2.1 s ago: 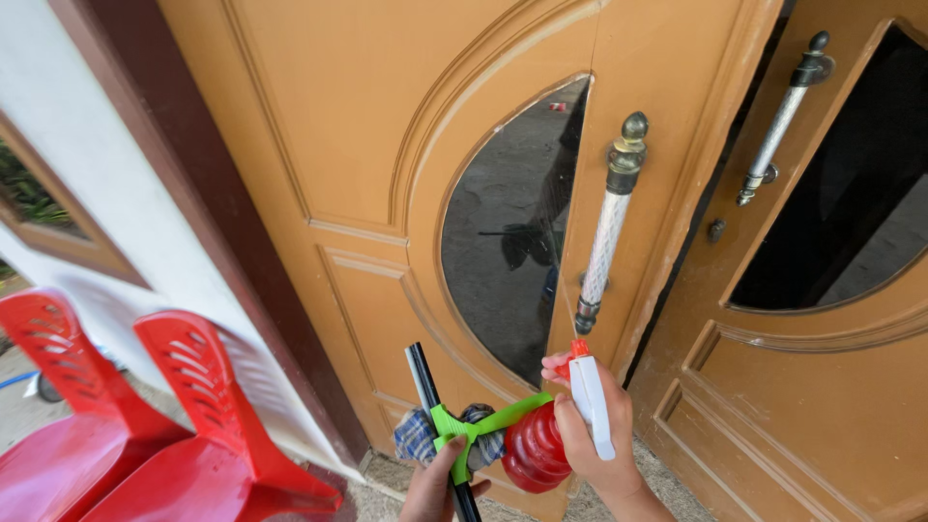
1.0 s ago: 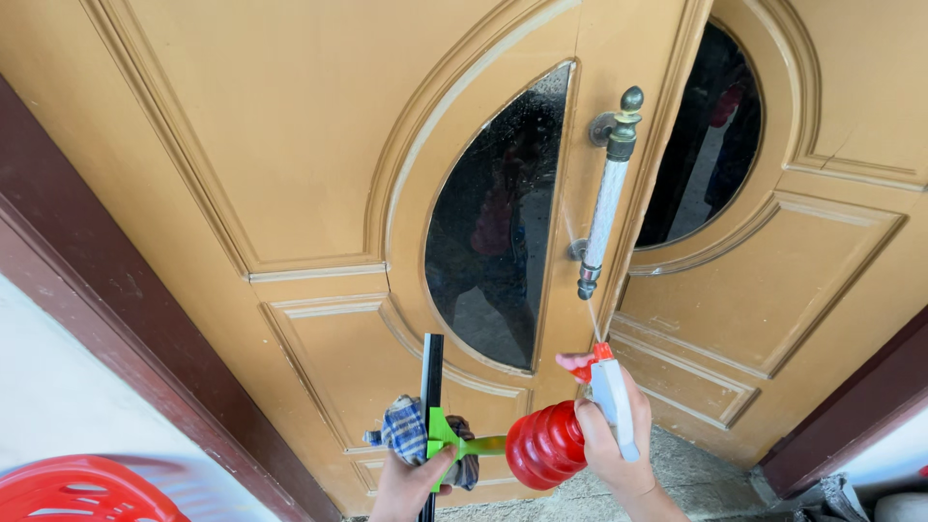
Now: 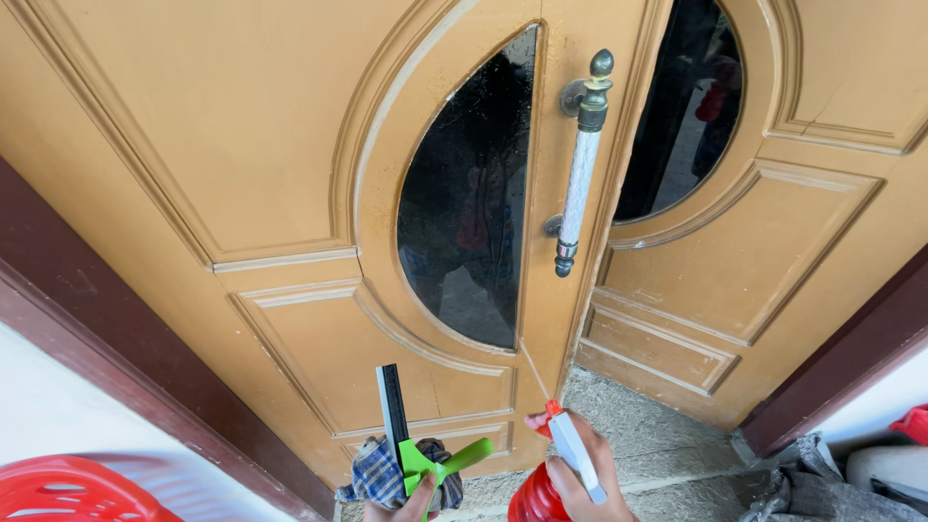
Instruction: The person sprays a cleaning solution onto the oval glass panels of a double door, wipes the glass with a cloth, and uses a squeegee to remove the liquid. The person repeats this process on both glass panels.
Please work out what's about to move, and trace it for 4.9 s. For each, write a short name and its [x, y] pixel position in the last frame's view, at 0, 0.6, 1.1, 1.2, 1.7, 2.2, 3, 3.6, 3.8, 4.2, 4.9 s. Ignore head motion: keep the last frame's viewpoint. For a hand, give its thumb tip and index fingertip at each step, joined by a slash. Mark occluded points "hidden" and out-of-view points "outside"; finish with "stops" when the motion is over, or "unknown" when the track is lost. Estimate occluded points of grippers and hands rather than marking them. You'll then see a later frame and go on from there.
red spray bottle: [555, 479] [570, 501] [579, 502] [586, 497] [626, 454] [628, 439] [540, 426] [274, 507] outside outside outside
green squeegee: [422, 465] [432, 470] [445, 468] [450, 460] [500, 450] [531, 465] [450, 519] outside outside outside outside
blue plaid cloth: [392, 473] [400, 474] [414, 471] [419, 465] [470, 459] [500, 480] outside outside outside outside outside
left hand: [431, 478]/[414, 452] [439, 481]/[432, 468] [455, 477]/[450, 466] [458, 475]/[448, 449] [512, 459]/[505, 452] [543, 472]/[529, 455] outside/[438, 506] outside outside outside outside
right hand: [562, 458]/[543, 419] [572, 492]/[550, 466] [581, 481]/[569, 448] [588, 478]/[571, 454] [620, 444]/[594, 425] [614, 413]/[588, 390] [508, 389]/[503, 373] [246, 509]/[240, 495] outside outside outside

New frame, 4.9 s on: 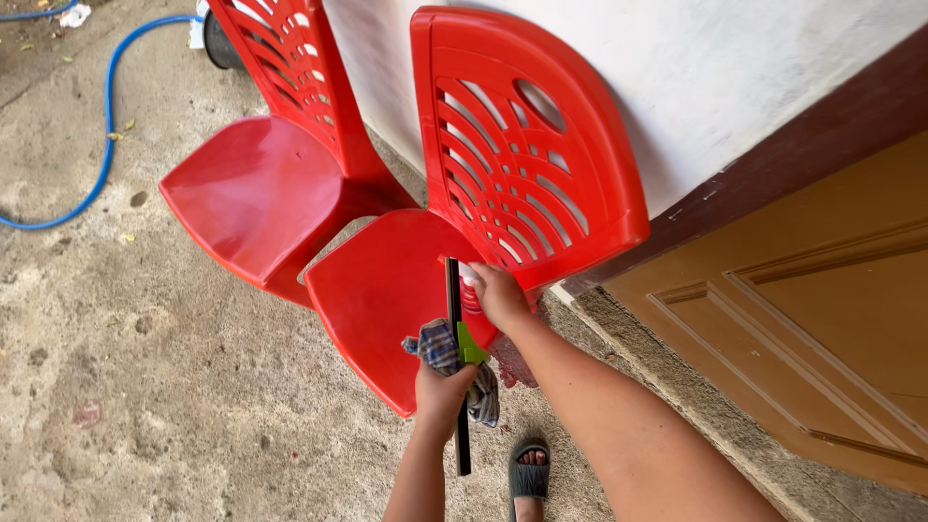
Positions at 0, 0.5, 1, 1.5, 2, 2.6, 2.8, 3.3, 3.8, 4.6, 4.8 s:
green squeegee: [468, 348] [509, 325] [807, 407] outside outside outside outside outside outside outside outside
blue plaid cloth: [447, 357] [476, 335] [788, 377] outside hidden outside outside hidden hidden outside outside
left hand: [473, 368]/[459, 356] [510, 350]/[505, 337] [791, 437]/[812, 407] outside outside outside outside outside outside outside outside
right hand: [477, 280]/[475, 262] [525, 349]/[516, 312] [853, 404]/[843, 356] outside unknown

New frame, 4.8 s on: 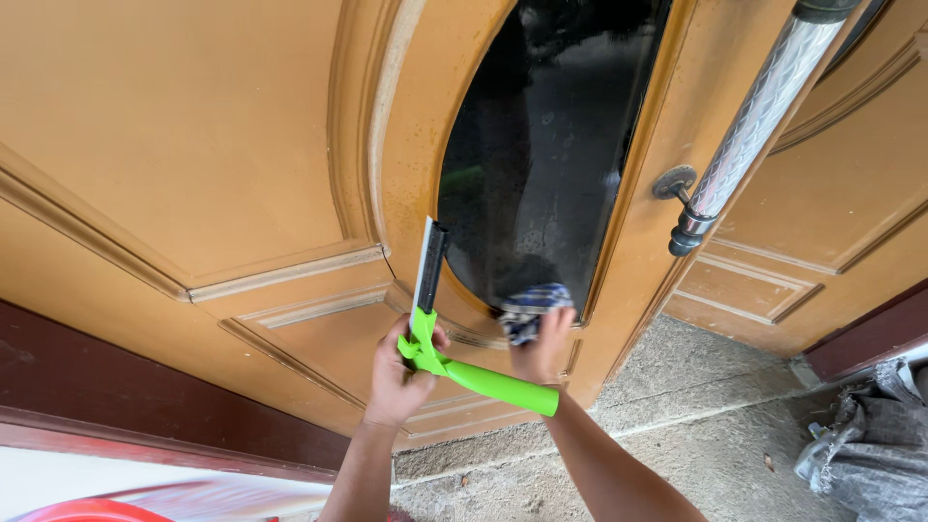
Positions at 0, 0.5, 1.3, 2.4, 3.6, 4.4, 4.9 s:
green squeegee: [426, 349] [418, 340] [446, 338] [430, 321] [420, 361] [393, 335] [426, 348]
blue plaid cloth: [532, 310] [585, 11] [555, 321] outside [538, 338] outside [468, 270]
left hand: [428, 364]/[437, 329] [424, 352]/[430, 320] [449, 354]/[457, 318] [436, 336]/[441, 305] [437, 356]/[431, 339] [412, 336]/[407, 313] [459, 334]/[449, 326]
right hand: [513, 322]/[541, 289] [577, 21]/outside [539, 337]/[562, 304] outside [527, 356]/[534, 325] outside [469, 332]/[488, 285]

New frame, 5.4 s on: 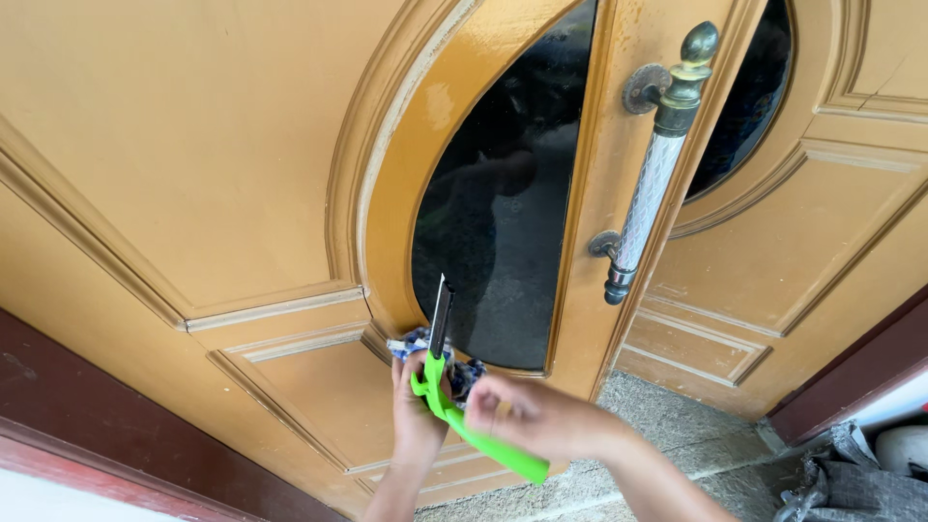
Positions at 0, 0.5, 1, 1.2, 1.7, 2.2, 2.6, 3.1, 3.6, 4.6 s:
green squeegee: [436, 387] [517, 275] [544, 200] [567, 183] [582, 179] [582, 183] [588, 176] [588, 182] [580, 177] [557, 189]
blue plaid cloth: [439, 364] [409, 403] [386, 396] [389, 392] [403, 386] [411, 385] [409, 384] [412, 380] [417, 379] [402, 386]
left hand: [434, 367]/[426, 356] [389, 393]/[381, 387] [368, 383]/[358, 383] [375, 379]/[363, 378] [392, 372]/[377, 370] [402, 371]/[386, 368] [402, 371]/[387, 370] [406, 368]/[390, 366] [412, 367]/[396, 364] [392, 377]/[377, 374]
right hand: [468, 422]/[475, 421] [552, 331]/[551, 298] [551, 224]/[531, 229] [571, 204]/[552, 209] [595, 201]/[572, 207] [600, 203]/[575, 209] [617, 190]/[587, 198] [625, 195]/[588, 201] [590, 203]/[563, 206] [536, 202]/[521, 205]

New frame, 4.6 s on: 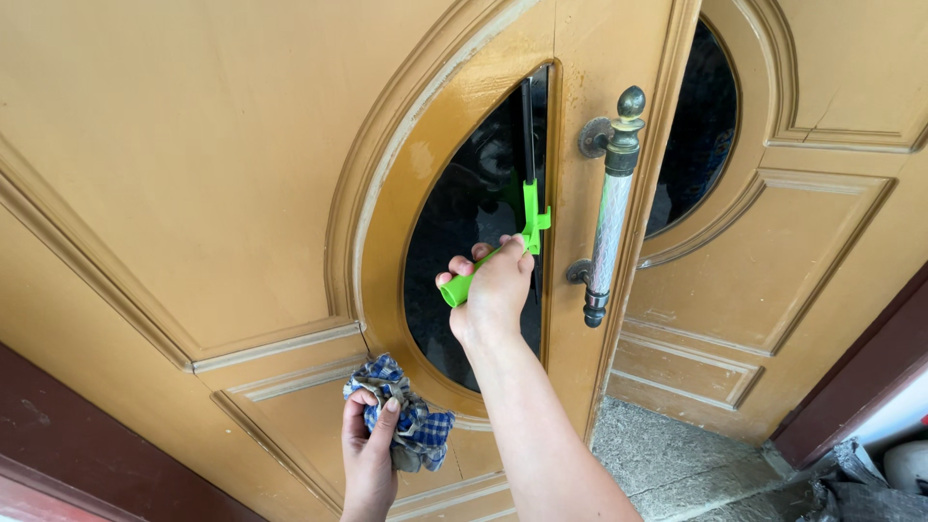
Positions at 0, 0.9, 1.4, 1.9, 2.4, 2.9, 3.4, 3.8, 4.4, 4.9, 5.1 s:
green squeegee: [532, 226] [495, 289] [479, 328] [475, 355] [473, 391] [439, 477] [478, 380] [455, 338] [471, 380] [485, 393] [469, 393]
blue plaid cloth: [400, 413] [390, 425] [379, 443] [363, 455] [371, 457] [419, 428] [423, 466] [421, 451] [392, 494] [369, 504] [380, 503]
left hand: [391, 405]/[377, 403] [383, 418]/[367, 417] [370, 433]/[354, 433] [353, 443]/[338, 443] [353, 440]/[342, 440] [395, 396]/[426, 406] [418, 411]/[434, 426] [414, 407]/[429, 417] [403, 449]/[411, 465] [386, 460]/[393, 477] [395, 459]/[404, 477]
right hand: [514, 238]/[502, 241] [474, 317]/[466, 316] [461, 358]/[457, 355] [457, 383]/[455, 380] [464, 415]/[458, 426] [472, 481]/[472, 510] [493, 413]/[493, 412] [459, 365]/[466, 368] [468, 406]/[458, 421] [489, 414]/[467, 429] [476, 412]/[454, 431]

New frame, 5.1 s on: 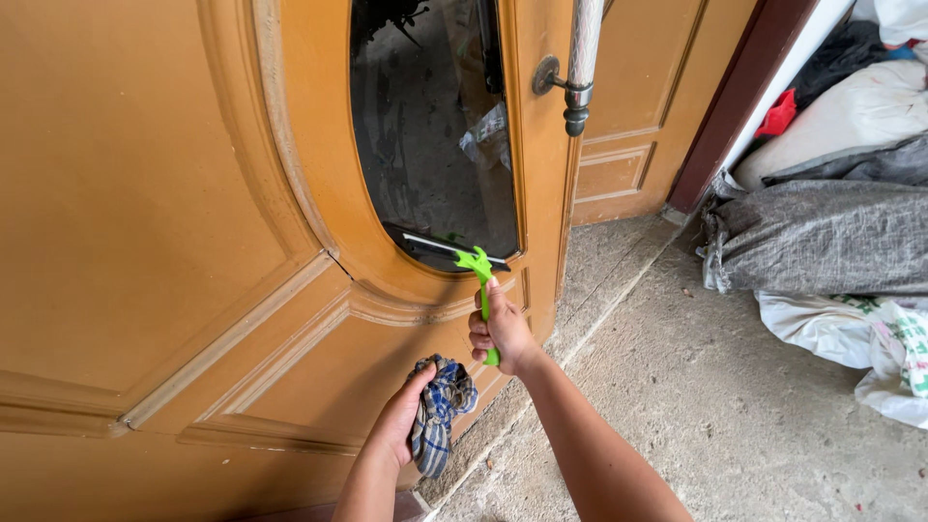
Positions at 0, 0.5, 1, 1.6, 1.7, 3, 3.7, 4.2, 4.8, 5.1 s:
red spray bottle: hidden hidden hidden hidden outside outside [551, 468] [751, 162] outside outside
green squeegee: [476, 264] [467, 356] [533, 314] [511, 311] [483, 340] outside outside [658, 243] [697, 34] [628, 34]
blue plaid cloth: [441, 409] [439, 350] [519, 362] [472, 403] [471, 437] outside outside [692, 241] [752, 31] [668, 16]
left hand: [433, 364]/[447, 376] [418, 320]/[450, 331] [497, 329]/[511, 335] [436, 385]/[451, 378] [448, 415]/[438, 407] outside outside/[493, 515] [703, 244]/[679, 230] [746, 47]/[731, 24] [668, 7]/[647, 8]
right hand: [492, 278]/[478, 307] [500, 354]/[514, 392] [558, 317]/[551, 323] [536, 325]/[528, 333] [510, 359]/[507, 369] outside [533, 399]/[519, 391] [700, 117]/[681, 110] outside outside

